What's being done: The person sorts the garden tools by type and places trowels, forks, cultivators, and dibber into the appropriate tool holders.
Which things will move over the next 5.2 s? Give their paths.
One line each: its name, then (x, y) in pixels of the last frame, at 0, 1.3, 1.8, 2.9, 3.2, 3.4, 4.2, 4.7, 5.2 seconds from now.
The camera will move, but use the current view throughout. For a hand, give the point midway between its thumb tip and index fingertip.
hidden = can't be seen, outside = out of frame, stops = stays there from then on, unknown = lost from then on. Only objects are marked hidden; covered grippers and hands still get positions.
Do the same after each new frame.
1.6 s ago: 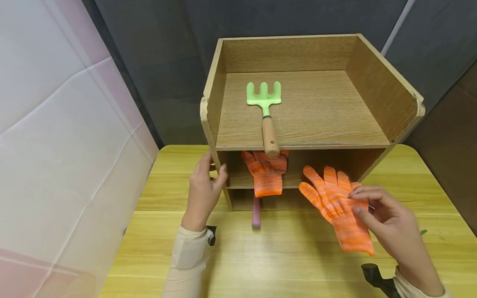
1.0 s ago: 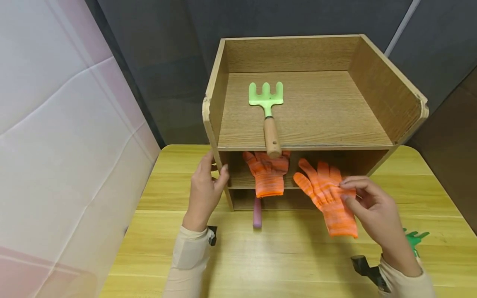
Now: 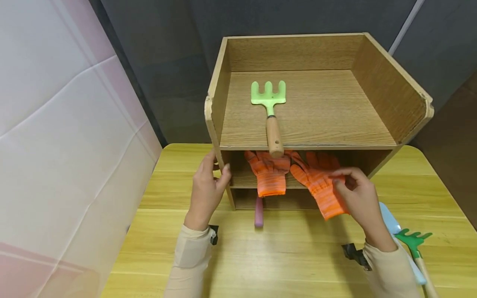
orange striped glove: (321, 183) (317, 173) (316, 172) (321, 171) stops
right hand: (321, 176) (319, 166) (315, 165) (332, 175) (346, 182) (357, 187) (399, 201) (412, 219) (414, 239)

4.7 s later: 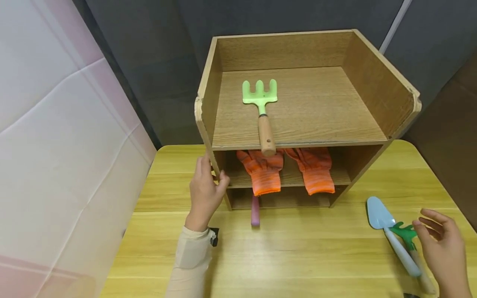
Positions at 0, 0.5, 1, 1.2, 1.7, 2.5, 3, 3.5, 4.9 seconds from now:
dark green hand fork with wooden handle: (411, 247) (411, 247) (411, 247) (411, 247) (411, 247) (408, 248) (408, 249) (411, 249) (423, 223)
right hand: (406, 212) (408, 233) (404, 240) (403, 242) (401, 244) (395, 248) (395, 247) (398, 247) (411, 220)

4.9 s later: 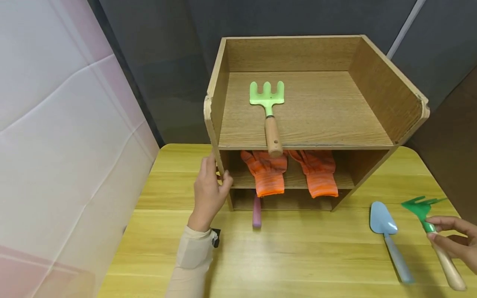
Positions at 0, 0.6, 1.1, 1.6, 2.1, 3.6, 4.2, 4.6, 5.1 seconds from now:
dark green hand fork with wooden handle: (429, 228) (430, 220) (437, 221) (431, 219) (421, 213) (377, 155) (359, 128) (352, 119) (347, 111)
right hand: (413, 226) (416, 217) (424, 219) (418, 216) (405, 209) (365, 156) (347, 131) (339, 121) (333, 115)

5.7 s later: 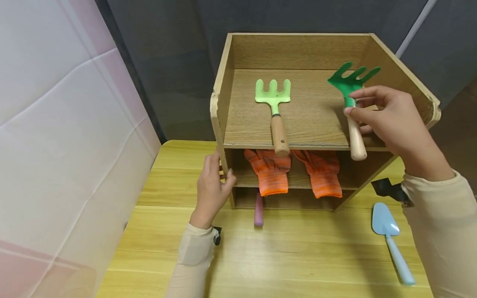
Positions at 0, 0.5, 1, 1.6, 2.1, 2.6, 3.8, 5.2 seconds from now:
dark green hand fork with wooden handle: (350, 103) (346, 106) (343, 108) stops
right hand: (335, 106) (331, 108) (328, 109) (326, 110) (327, 109) (335, 106) (380, 123) (389, 198)

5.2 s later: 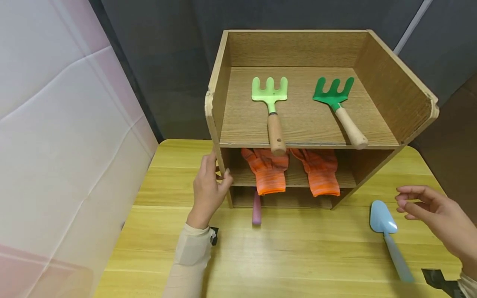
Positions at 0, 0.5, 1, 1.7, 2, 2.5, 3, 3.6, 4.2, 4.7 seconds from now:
right hand: (386, 196) (382, 213) (378, 227) (378, 235) (377, 236) (377, 238) (375, 239) (375, 237) (370, 237) (366, 241)

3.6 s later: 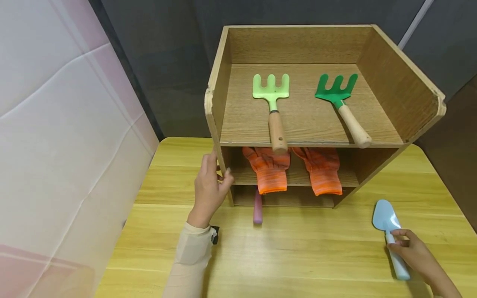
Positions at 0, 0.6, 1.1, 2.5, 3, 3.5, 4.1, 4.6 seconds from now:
light blue trowel: (389, 235) (388, 236) (385, 240) (352, 245) (337, 233) (327, 217) (318, 207) (311, 202)
right hand: (377, 236) (372, 236) (369, 240) (340, 246) (325, 233) (316, 218) (306, 205) (299, 201)

